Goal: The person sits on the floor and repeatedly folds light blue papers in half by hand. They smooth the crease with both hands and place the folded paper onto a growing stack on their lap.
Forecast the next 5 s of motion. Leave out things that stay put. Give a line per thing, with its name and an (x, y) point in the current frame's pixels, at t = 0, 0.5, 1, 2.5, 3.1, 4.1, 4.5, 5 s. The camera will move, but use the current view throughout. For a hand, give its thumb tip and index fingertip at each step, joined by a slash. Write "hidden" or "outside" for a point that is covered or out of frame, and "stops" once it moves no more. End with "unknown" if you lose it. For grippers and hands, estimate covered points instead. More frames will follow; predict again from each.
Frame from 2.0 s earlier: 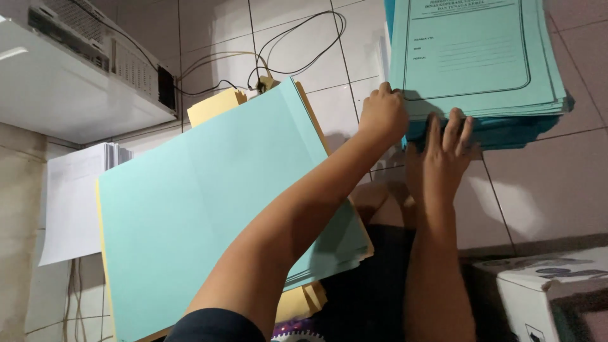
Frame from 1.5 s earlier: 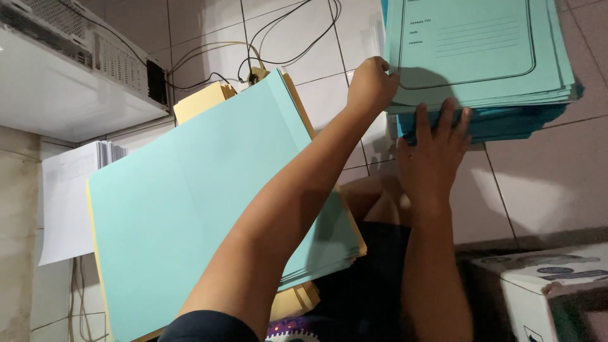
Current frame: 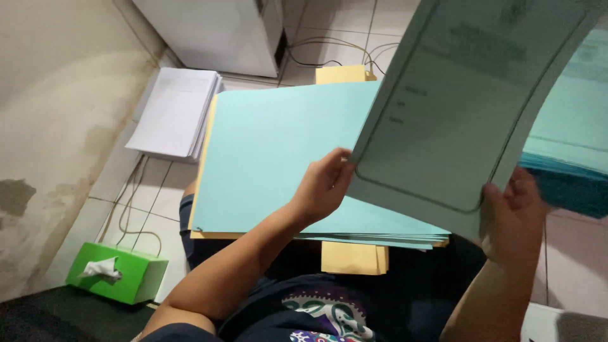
light blue printed paper folder: (470, 100) (356, 162) (350, 161) (348, 149) (312, 158) (324, 156) (322, 160) (318, 161)
left hand: (352, 164)/(352, 167) (311, 186)/(310, 155) (314, 195)/(310, 157) (310, 187)/(315, 159) (134, 149)/(158, 111) (301, 121)/(299, 100) (320, 115)/(311, 97) (334, 128)/(326, 103)
right hand: (489, 184)/(499, 159) (411, 189)/(425, 158) (409, 187)/(422, 159) (357, 162)/(360, 146) (302, 191)/(310, 164) (308, 147)/(314, 122) (341, 178)/(357, 155) (391, 140)/(412, 120)

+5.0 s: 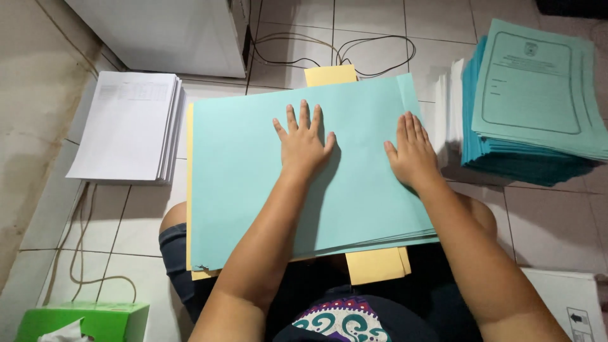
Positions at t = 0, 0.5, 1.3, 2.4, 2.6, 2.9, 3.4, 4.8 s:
light blue printed paper folder: (315, 171) (311, 174) (316, 158) (303, 166) (300, 168) (299, 167) (260, 168) (260, 168)
light blue printed paper folder: (528, 87) (528, 87) (528, 87) (528, 87) (528, 87) (528, 87) (528, 87) (539, 94)
left hand: (331, 135)/(317, 109) (333, 134)/(315, 107) outside/(545, 300) (316, 133)/(313, 109) (337, 186)/(334, 157) (326, 216)/(319, 185) (454, 140)/(460, 137) (495, 108)/(488, 120)
right hand: (386, 142)/(401, 120) (384, 121)/(396, 101) (395, 152)/(408, 126) (342, 177)/(349, 144) (366, 156)/(388, 131) (380, 160)/(406, 138) (483, 180)/(484, 170) (511, 149)/(532, 135)

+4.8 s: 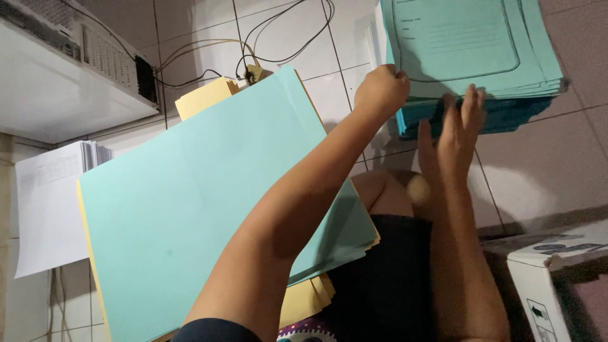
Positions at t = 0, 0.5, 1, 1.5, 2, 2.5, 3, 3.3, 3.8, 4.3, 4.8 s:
light blue printed paper folder: (454, 33) (331, 103) (278, 167) (263, 181) (268, 184) (270, 182) (267, 185) (261, 190) (248, 178) (208, 215) (224, 210)
left hand: (399, 74)/(400, 88) (227, 228)/(222, 252) (209, 222)/(200, 201) (220, 241)/(201, 203) (220, 247)/(201, 202) (219, 249)/(200, 204) (222, 249)/(202, 203) (221, 251)/(201, 203) (217, 225)/(211, 197) outside (207, 168)/(178, 150)
right hand: (427, 121)/(451, 94) (392, 191)/(421, 158) (322, 207)/(328, 165) (309, 215)/(317, 169) (316, 212)/(321, 166) (332, 200)/(332, 169) (316, 211)/(323, 177) (292, 215)/(297, 181) (168, 249)/(183, 205) (212, 271)/(214, 226) (220, 251)/(220, 216)

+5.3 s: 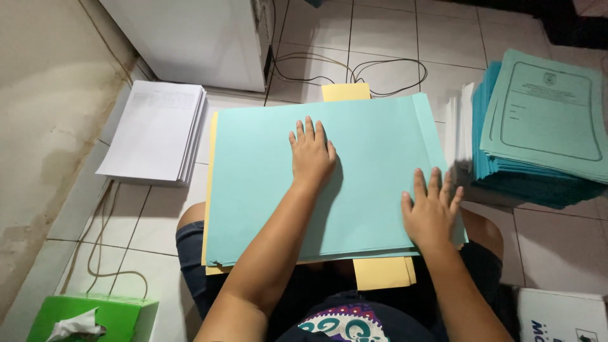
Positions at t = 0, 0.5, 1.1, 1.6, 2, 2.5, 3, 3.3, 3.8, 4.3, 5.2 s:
left hand: (329, 145)/(318, 124) (327, 146)/(318, 126) (326, 145)/(318, 126) (326, 145)/(318, 126) (330, 147)/(323, 127) (352, 160)/(332, 129) (347, 152)/(331, 126) (342, 148)/(325, 124) (360, 210)/(356, 181) (339, 130)/(327, 108) (340, 190)/(333, 163)
right hand: (402, 197)/(416, 173) (430, 221)/(431, 193) (434, 214)/(449, 194) (424, 216)/(444, 189) (447, 210)/(436, 177) (409, 180)/(424, 155) (393, 106)/(400, 90) (405, 143)/(415, 122) (403, 190)/(418, 163) (403, 192)/(417, 164) (356, 239)/(354, 206)

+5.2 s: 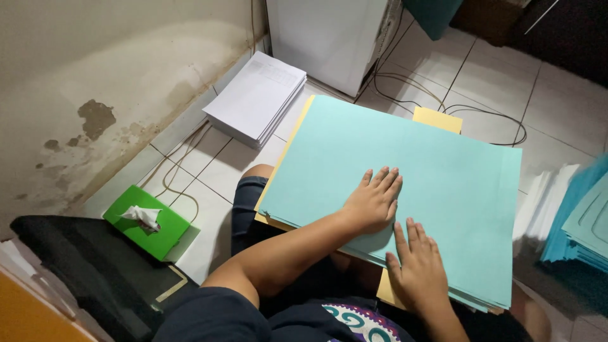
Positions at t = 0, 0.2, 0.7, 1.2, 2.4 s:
left hand: (396, 202)/(399, 176) (391, 198)/(390, 171) (390, 195)/(389, 172) (392, 196)/(392, 173) (436, 208)/(433, 187)
right hand: (394, 250)/(404, 221) (434, 239)/(450, 215) (391, 154)/(402, 135) (462, 171)/(489, 164) (502, 219)/(502, 202)

